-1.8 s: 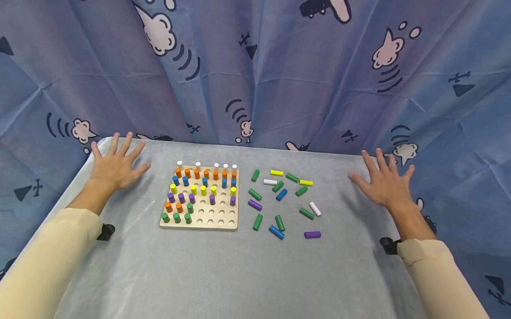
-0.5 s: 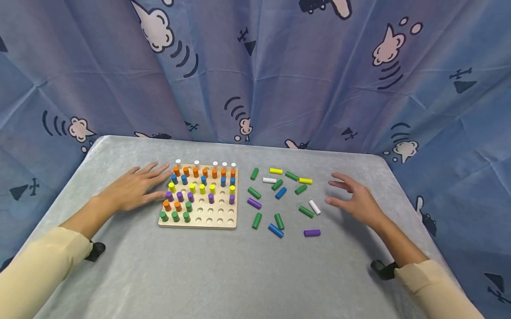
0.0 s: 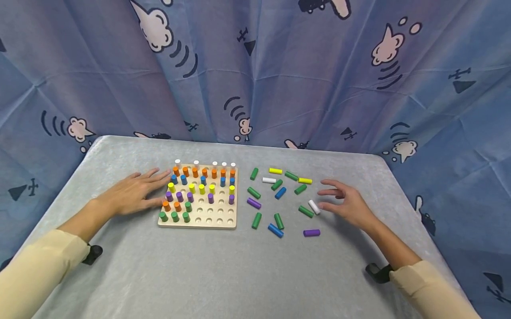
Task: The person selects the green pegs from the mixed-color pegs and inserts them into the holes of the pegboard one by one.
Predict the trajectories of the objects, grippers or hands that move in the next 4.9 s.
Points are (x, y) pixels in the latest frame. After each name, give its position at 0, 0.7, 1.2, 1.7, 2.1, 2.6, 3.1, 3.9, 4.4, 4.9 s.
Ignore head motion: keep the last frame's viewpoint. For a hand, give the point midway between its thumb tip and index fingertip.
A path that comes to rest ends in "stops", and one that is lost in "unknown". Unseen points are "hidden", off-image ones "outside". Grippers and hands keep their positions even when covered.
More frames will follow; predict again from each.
green wooden peg: (306, 212) (306, 212) (306, 212) (306, 210) (304, 208) (302, 205) (298, 203) (276, 200) (258, 202) (245, 204)
right hand: (327, 194) (319, 201) (317, 206) (316, 207) (317, 204) (312, 198) (305, 196) (282, 192) (262, 192) (248, 196)

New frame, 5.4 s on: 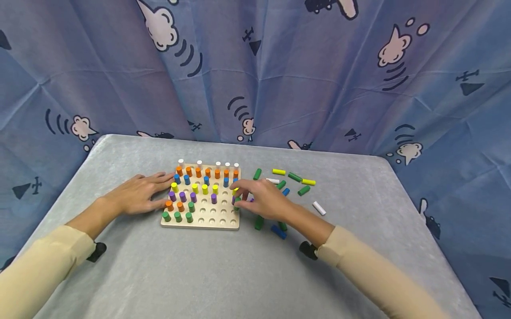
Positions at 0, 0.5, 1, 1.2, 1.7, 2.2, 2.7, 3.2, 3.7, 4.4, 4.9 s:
right hand: (241, 197) (237, 201) (237, 203) (238, 202) (266, 186) (298, 181) (310, 182) (314, 185) (315, 186) (313, 184) (304, 184)

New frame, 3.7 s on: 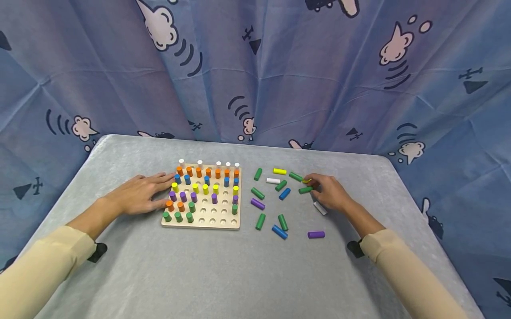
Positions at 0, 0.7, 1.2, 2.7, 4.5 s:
green wooden peg: (305, 190) (302, 189) (298, 188) (270, 195) (234, 217)
right hand: (316, 186) (314, 184) (305, 184) (275, 190) (239, 212)

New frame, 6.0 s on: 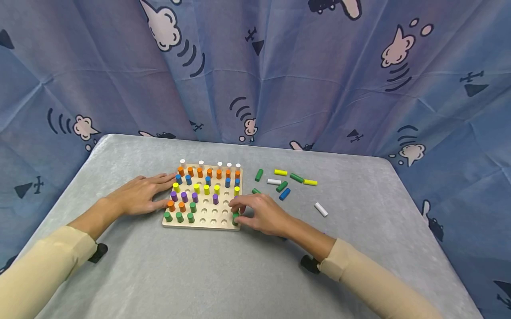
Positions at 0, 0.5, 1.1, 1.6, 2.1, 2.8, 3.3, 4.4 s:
green wooden peg: (284, 225) (284, 225) (284, 225) (286, 224) (288, 225) (287, 223) (286, 219) (262, 203)
right hand: (241, 215) (264, 203) (286, 212) (290, 217) (295, 220) (296, 218) (290, 212) (266, 196)

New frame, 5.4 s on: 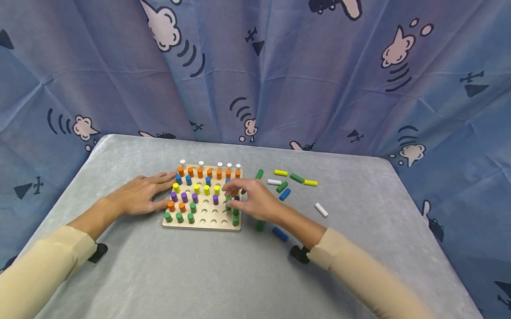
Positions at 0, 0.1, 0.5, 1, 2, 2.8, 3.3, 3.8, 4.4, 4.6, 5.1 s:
right hand: (234, 198) (233, 200) (231, 202) (230, 204) (264, 180) (307, 175) (308, 178) (307, 177) (308, 172) (306, 172) (302, 175)

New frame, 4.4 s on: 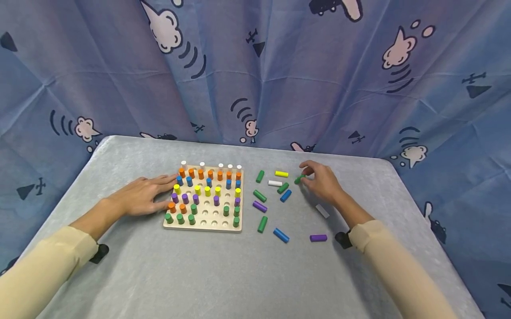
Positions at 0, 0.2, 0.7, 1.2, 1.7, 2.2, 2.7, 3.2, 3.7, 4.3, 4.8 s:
green wooden peg: (299, 179) (299, 180) (296, 181) (287, 181) (264, 187) (241, 203) (227, 216) (225, 219) stops
right hand: (309, 173) (307, 173) (303, 176) (293, 173) (270, 183) (247, 198) (233, 210) (230, 214) (231, 215) (269, 186) (295, 179)

